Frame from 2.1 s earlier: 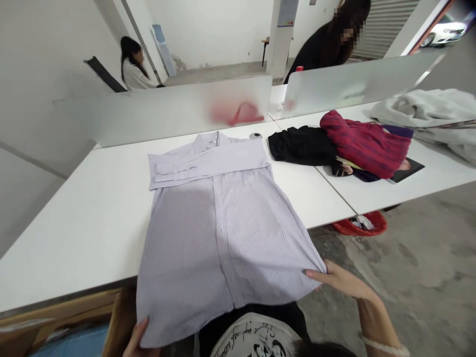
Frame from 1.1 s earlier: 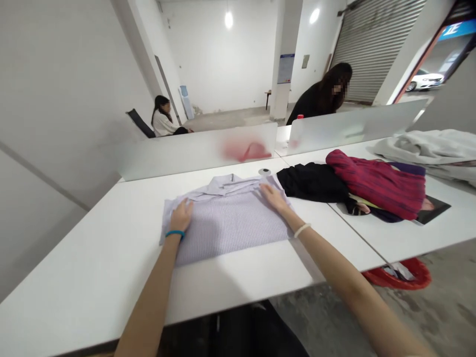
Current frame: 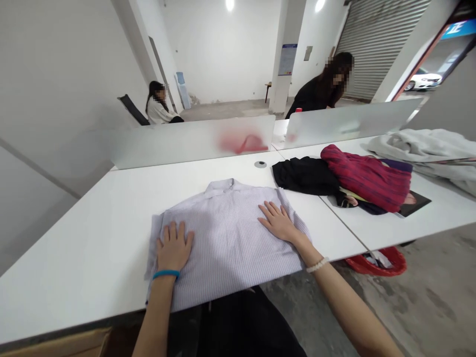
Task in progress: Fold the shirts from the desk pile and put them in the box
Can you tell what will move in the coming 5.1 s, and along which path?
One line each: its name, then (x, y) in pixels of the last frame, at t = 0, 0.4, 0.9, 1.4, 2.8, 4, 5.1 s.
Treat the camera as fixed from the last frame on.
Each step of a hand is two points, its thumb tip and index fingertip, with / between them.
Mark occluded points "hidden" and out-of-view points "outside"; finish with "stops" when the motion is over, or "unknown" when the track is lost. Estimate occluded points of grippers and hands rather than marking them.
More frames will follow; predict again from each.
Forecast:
lavender striped shirt: (225, 241) (221, 244) (223, 246) (230, 246) (192, 245) (193, 258) (193, 260)
left hand: (190, 230)/(181, 220) (246, 290)/(256, 267) (239, 283)/(253, 262) (248, 228)/(244, 215) (139, 261)/(163, 250) (223, 185)/(218, 180) (191, 199)/(186, 193)
right hand: (259, 216)/(259, 204) (341, 253)/(336, 255) (301, 263)/(290, 276) (310, 258)/(310, 247) (133, 307)/(136, 273) (241, 273)/(242, 294) (216, 292)/(208, 300)

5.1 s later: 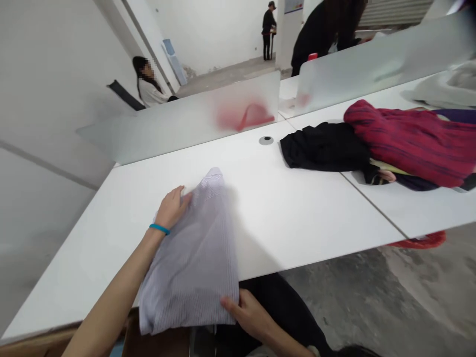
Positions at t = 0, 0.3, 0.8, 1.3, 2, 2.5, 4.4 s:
lavender striped shirt: (196, 260) (194, 264) (210, 278) (219, 274) outside outside hidden
left hand: (188, 194)/(184, 187) (177, 214)/(175, 208) (183, 237)/(177, 234) (180, 238)/(181, 225) outside outside (241, 247)/(241, 240)
right hand: (221, 296)/(216, 298) (222, 304)/(225, 305) (251, 306)/(246, 285) (264, 292)/(263, 256) outside/(105, 329) outside (334, 144)/(333, 135)

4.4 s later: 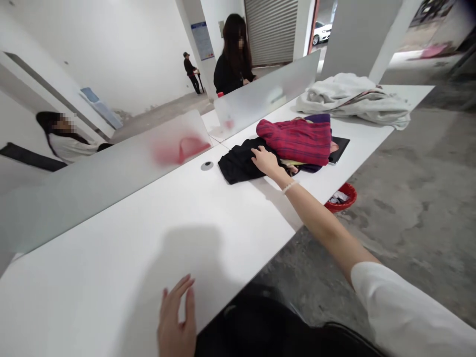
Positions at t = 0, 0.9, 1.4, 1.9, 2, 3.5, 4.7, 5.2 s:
black top with gold buttons: (244, 162) (121, 145) (176, 304) (194, 279) (196, 268) (218, 237) (217, 249) (203, 249)
left hand: (196, 287)/(198, 277) (203, 276)/(208, 264) unknown
right hand: (254, 158)/(252, 151) (148, 75)/(144, 79) (146, 249)/(143, 237) (149, 204)/(151, 202) (170, 171)/(166, 175) (206, 153)/(204, 148) (179, 227)/(181, 211) (196, 214)/(196, 197)

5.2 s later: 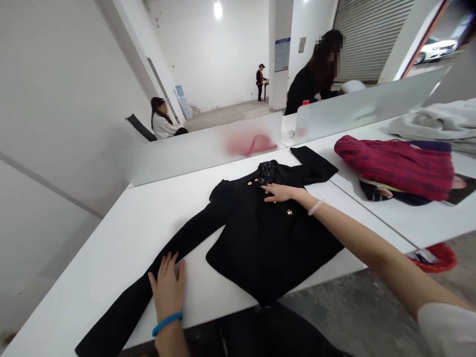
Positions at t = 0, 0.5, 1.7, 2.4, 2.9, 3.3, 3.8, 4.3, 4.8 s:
black top with gold buttons: (264, 233) (259, 240) (252, 233) (253, 229) (256, 230) (255, 230) (252, 232) (257, 234) (258, 235)
left hand: (181, 261)/(178, 254) (176, 278)/(175, 274) (247, 310)/(238, 275) (226, 304)/(230, 276) (244, 293)/(247, 271) (296, 299)/(294, 267) (262, 272)/(261, 261) (277, 287)/(284, 269) (262, 293)/(264, 265)
right hand: (261, 201)/(261, 187) (309, 259)/(298, 237) (329, 249)/(306, 219) (344, 256)/(317, 232) (312, 267)/(297, 253) (316, 281)/(296, 259) (308, 270)/(306, 255) (364, 254)/(358, 243) (318, 286)/(293, 271)

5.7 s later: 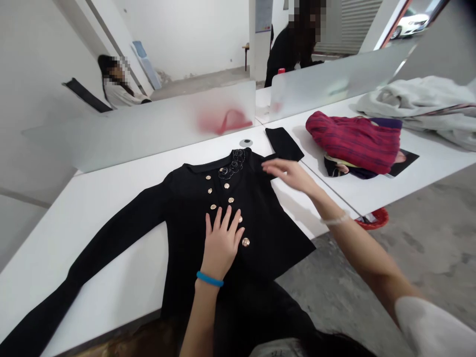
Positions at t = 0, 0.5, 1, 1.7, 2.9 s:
black top with gold buttons: (223, 223) (215, 226) (217, 230) (220, 235) (218, 226)
left hand: (242, 233)/(242, 214) (234, 241)/(232, 222) (234, 241)/(232, 222) (219, 237)/(216, 221) (152, 186)/(142, 187)
right hand: (266, 180)/(261, 173) (273, 141)/(276, 135) (377, 170)/(370, 166) (244, 153)/(239, 144) (241, 182)/(234, 180)

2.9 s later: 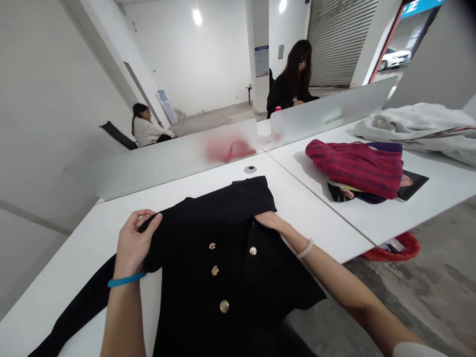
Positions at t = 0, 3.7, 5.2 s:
black top with gold buttons: (223, 256) (232, 256) (210, 244)
left hand: (165, 216)/(156, 216) (259, 288)/(281, 291) (218, 246)/(217, 239)
right hand: (245, 209)/(239, 207) outside unknown

